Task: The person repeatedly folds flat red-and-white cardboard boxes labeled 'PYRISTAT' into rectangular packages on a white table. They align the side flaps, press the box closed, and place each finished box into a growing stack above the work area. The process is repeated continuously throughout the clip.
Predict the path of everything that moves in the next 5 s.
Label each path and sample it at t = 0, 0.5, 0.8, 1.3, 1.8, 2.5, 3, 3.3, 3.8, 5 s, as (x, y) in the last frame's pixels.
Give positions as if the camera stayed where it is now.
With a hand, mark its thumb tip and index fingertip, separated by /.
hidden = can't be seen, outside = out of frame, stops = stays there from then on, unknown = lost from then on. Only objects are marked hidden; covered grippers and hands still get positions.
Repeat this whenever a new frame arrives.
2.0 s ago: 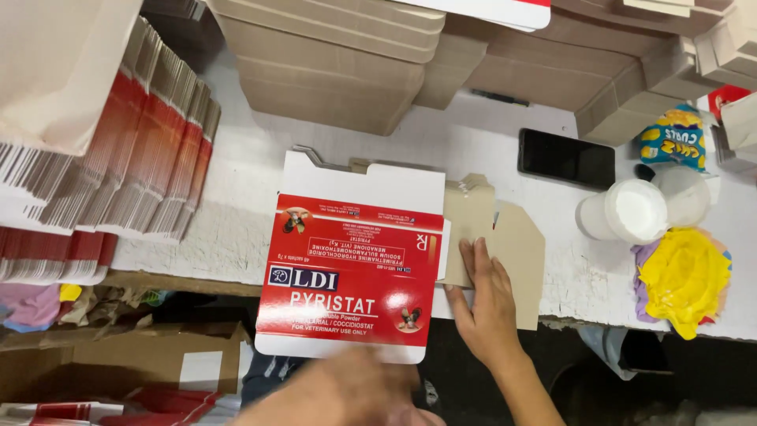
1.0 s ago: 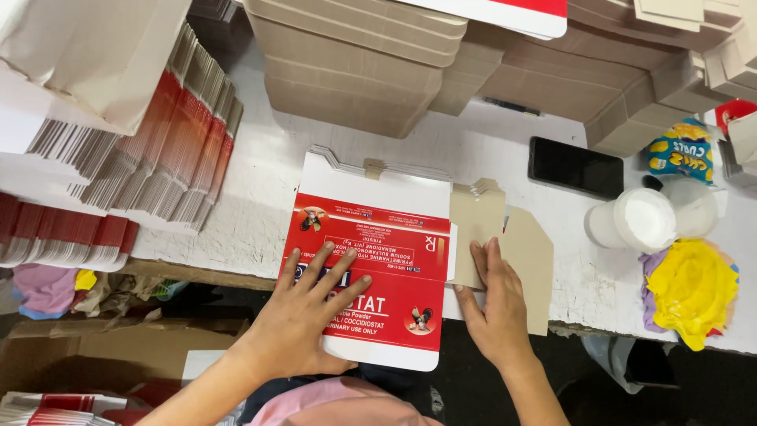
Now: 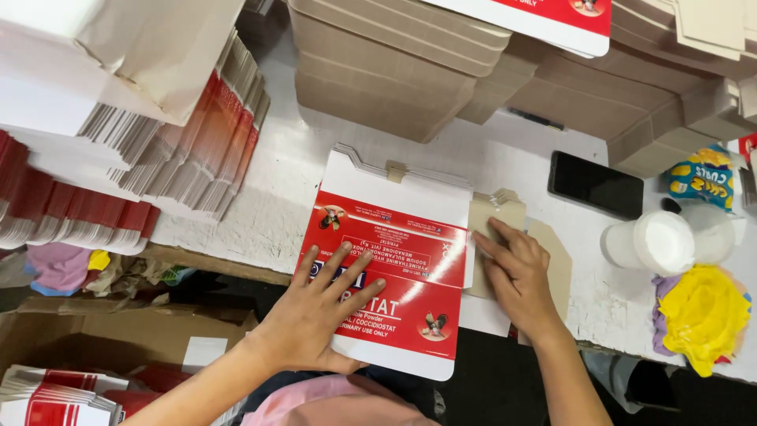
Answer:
red-and-white PYRISTAT carton: (419, 270) (420, 268) (421, 266) (417, 269) (417, 268) (407, 264) (412, 262) (404, 263) (407, 261) (403, 271)
red-and-white PYRISTAT carton: (538, 18) (538, 18) (538, 18) (538, 18) (538, 18) (538, 18) (538, 18) (538, 18) (538, 18) outside
left hand: (367, 363)/(378, 281) (368, 360)/(377, 281) (369, 359)/(376, 281) (370, 362)/(377, 282) (364, 360)/(378, 279) (365, 364)/(382, 278) (367, 368)/(384, 280) (458, 305)/(464, 254) (472, 292)/(484, 248) (467, 299)/(481, 251)
right hand: (491, 267)/(477, 237) (489, 263)/(472, 238) (490, 307)/(469, 282) (491, 267)/(473, 234) (586, 293)/(599, 251) (478, 281)/(510, 239) (479, 278)/(510, 238) (477, 278)/(510, 238) (623, 308)/(677, 297) (594, 72)/(611, 14)

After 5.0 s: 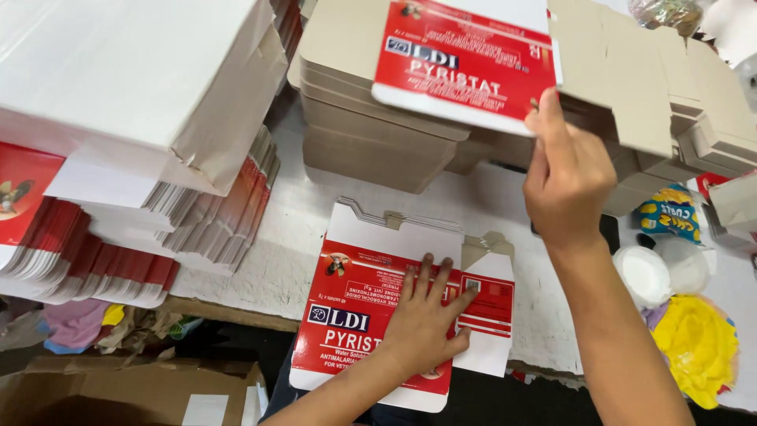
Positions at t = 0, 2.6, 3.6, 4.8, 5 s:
red-and-white PYRISTAT carton: (503, 53) (412, 295) (415, 298) stops
right hand: (548, 134)/(554, 95) (479, 317)/(510, 271) (480, 319)/(513, 268) (631, 285)/(670, 259) (607, 283)/(638, 264)

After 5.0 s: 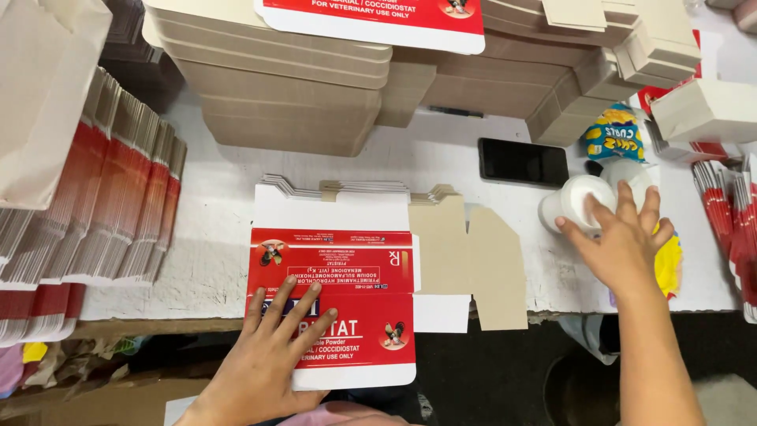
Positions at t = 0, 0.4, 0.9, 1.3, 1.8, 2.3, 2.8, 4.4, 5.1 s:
red-and-white PYRISTAT carton: (378, 19) (378, 19) (378, 19) (378, 19) (378, 19) (378, 19) (378, 19) (363, 7) (352, 285)
left hand: (325, 391)/(331, 310) (325, 388)/(331, 306) (322, 390)/(328, 309) (323, 393)/(324, 315) (324, 393)/(323, 313) (317, 393)/(325, 313) (315, 394)/(326, 313) (416, 299)/(415, 256) (409, 424)/(410, 395)
right hand: (562, 227)/(591, 201) (562, 230)/(588, 204) (483, 260)/(472, 241) (431, 256)/(418, 244) (437, 289)/(421, 276) (532, 275)/(534, 224) (429, 274)/(446, 230) (434, 63)/(408, 7) (437, 297)/(451, 236)

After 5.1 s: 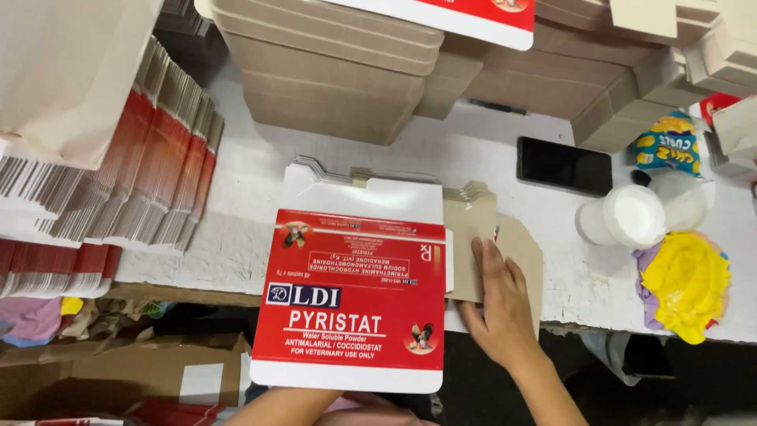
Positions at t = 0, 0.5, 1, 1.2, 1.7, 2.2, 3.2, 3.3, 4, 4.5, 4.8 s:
left hand: (418, 421)/(422, 393) outside/(387, 370) (355, 383)/(364, 307) (348, 384)/(361, 309) (348, 384)/(361, 309) (347, 387)/(359, 310) (357, 387)/(358, 311) (357, 387)/(358, 310) (343, 390)/(357, 310) (353, 386)/(359, 309) (437, 353)/(431, 293)
right hand: (464, 299)/(488, 238) (464, 298)/(493, 236) (463, 301)/(496, 236) (461, 303)/(497, 236) (460, 306)/(497, 236) (462, 303)/(498, 233) (470, 314)/(445, 290) (480, 322)/(457, 296) (456, 285)/(474, 240) stops

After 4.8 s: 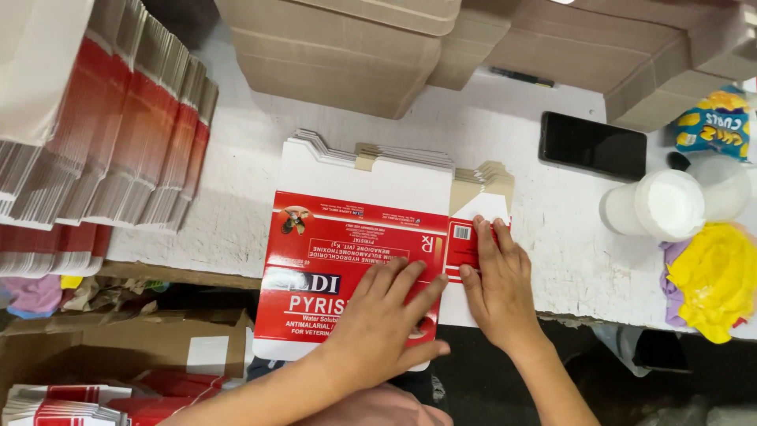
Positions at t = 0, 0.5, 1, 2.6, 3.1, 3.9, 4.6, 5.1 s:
red-and-white PYRISTAT carton: outside outside outside (382, 253) stops
left hand: (441, 342)/(438, 279) (451, 284)/(455, 245) (451, 282)/(456, 240) outside/(385, 414) (342, 372)/(360, 276) (343, 381)/(354, 285) (343, 372)/(356, 282) (344, 372)/(356, 282)
right hand: (462, 267)/(483, 219) (463, 268)/(485, 221) (501, 156)/(576, 73) (473, 286)/(501, 214) (465, 285)/(499, 217) (465, 287)/(493, 223) (608, 236)/(668, 191) (631, 219)/(667, 204)

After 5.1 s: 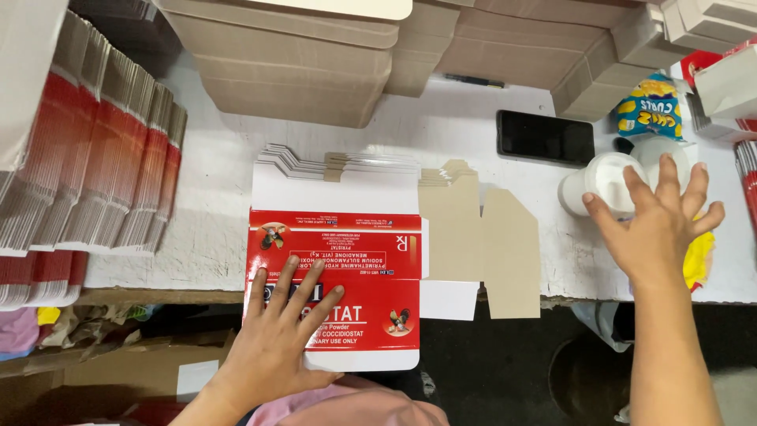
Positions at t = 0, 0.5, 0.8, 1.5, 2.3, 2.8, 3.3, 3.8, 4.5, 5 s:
left hand: (336, 376)/(339, 288) (340, 378)/(339, 286) (341, 381)/(335, 289) (342, 381)/(335, 291) (341, 385)/(336, 292) (340, 384)/(336, 291) (360, 355)/(342, 279) (431, 279)/(434, 235) stops
right hand: (591, 204)/(621, 187) (627, 220)/(621, 205) (452, 254)/(439, 233) (450, 260)/(430, 238) (521, 288)/(555, 220) (438, 268)/(464, 221) (435, 267)/(459, 219) (503, 251)/(541, 205) (642, 296)/(681, 285) (624, 272)/(701, 272)

